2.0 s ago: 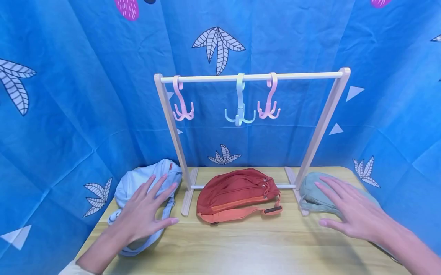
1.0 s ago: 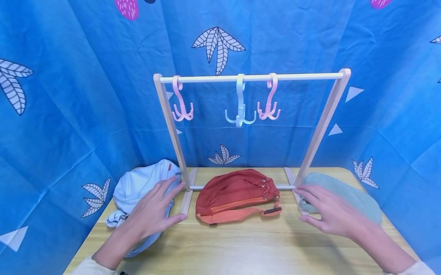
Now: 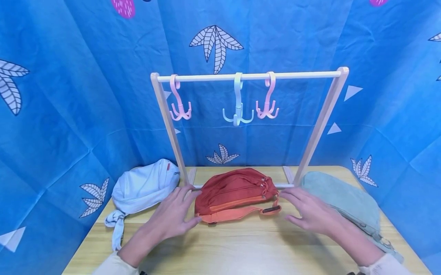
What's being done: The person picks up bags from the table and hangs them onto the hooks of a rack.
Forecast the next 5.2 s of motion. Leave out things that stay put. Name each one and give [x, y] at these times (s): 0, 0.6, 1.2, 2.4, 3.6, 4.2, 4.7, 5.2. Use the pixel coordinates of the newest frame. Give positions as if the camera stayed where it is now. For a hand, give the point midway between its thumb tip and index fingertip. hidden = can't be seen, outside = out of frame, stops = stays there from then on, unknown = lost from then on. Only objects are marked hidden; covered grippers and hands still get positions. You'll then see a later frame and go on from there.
left hand: [198, 205] [208, 207] [215, 211] [223, 220] [221, 217] [220, 216] [221, 217] [221, 211]
right hand: [280, 206] [272, 209] [266, 210] [259, 214] [258, 211] [258, 208] [259, 204] [259, 201]

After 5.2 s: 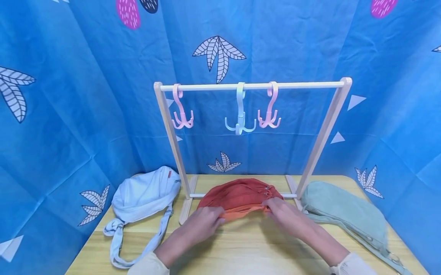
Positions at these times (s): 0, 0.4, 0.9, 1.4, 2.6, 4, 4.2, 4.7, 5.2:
red-orange waist bag: [239, 198] [241, 196] [240, 195] [237, 195] [230, 207] [221, 200] [218, 197] [210, 189] [203, 182]
left hand: [222, 221] [223, 216] [220, 210] [218, 205] [206, 197] [195, 182] [192, 179] [182, 169] [175, 159]
right hand: [261, 210] [260, 206] [258, 200] [257, 196] [248, 190] [238, 179] [237, 175] [228, 166] [221, 156]

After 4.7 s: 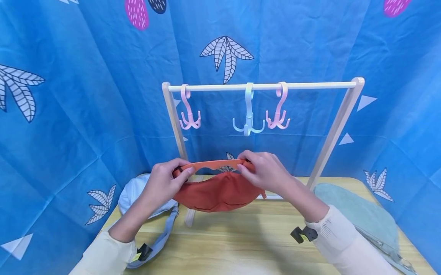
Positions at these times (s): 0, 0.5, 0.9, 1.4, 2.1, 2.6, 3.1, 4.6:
red-orange waist bag: [217, 190] [210, 183] [208, 175] [205, 169] [201, 157] [197, 153] [197, 152] [197, 171]
left hand: [190, 170] [182, 159] [178, 148] [172, 135] [168, 120] [163, 112] [164, 112] [168, 126]
right hand: [235, 167] [229, 157] [226, 147] [223, 136] [222, 121] [217, 114] [216, 111] [208, 128]

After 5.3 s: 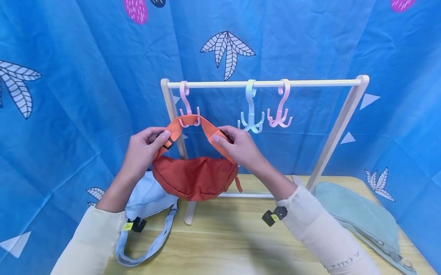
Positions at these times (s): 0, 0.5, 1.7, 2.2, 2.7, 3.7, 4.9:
left hand: [165, 131] [163, 137] [159, 148] [159, 154] [160, 162] [163, 174] [161, 203]
right hand: [210, 136] [216, 140] [223, 152] [225, 156] [225, 163] [231, 177] [238, 190]

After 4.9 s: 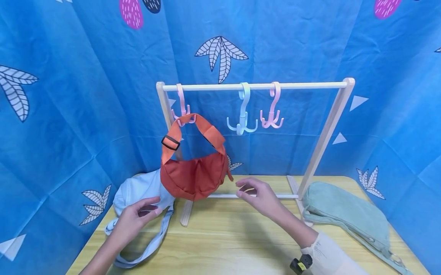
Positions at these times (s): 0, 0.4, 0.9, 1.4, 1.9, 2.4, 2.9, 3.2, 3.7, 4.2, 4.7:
light blue shoulder bag: [144, 193] [144, 193] [144, 193] [144, 193] [144, 193] [144, 193] [145, 196] [146, 196] [145, 198] [143, 200] [145, 203]
left hand: [157, 204] [154, 214] [156, 230] [154, 242] [155, 248] [154, 249] [152, 248] [153, 247] [155, 246] stops
right hand: [233, 190] [234, 193] [230, 196] [226, 202] [222, 207] [216, 211] [210, 216] [206, 218] [198, 223] [190, 228] [183, 233]

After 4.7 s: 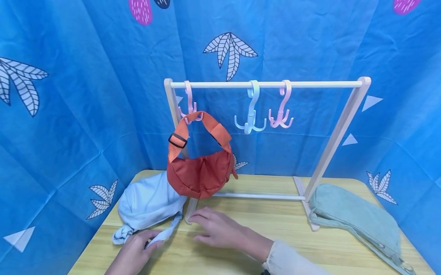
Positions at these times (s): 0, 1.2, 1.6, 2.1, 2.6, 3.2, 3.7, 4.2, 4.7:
light blue shoulder bag: [152, 201] [153, 213] [154, 219] [153, 221] [156, 225] [160, 229] [162, 232] [157, 228] [171, 220]
left hand: [159, 240] [166, 248] [168, 249] [170, 247] [168, 248] [163, 251] [161, 239] [153, 219] [160, 205]
right hand: [187, 231] [173, 245] [175, 250] [178, 245] [186, 243] [196, 239] [193, 230] [191, 217] [200, 207]

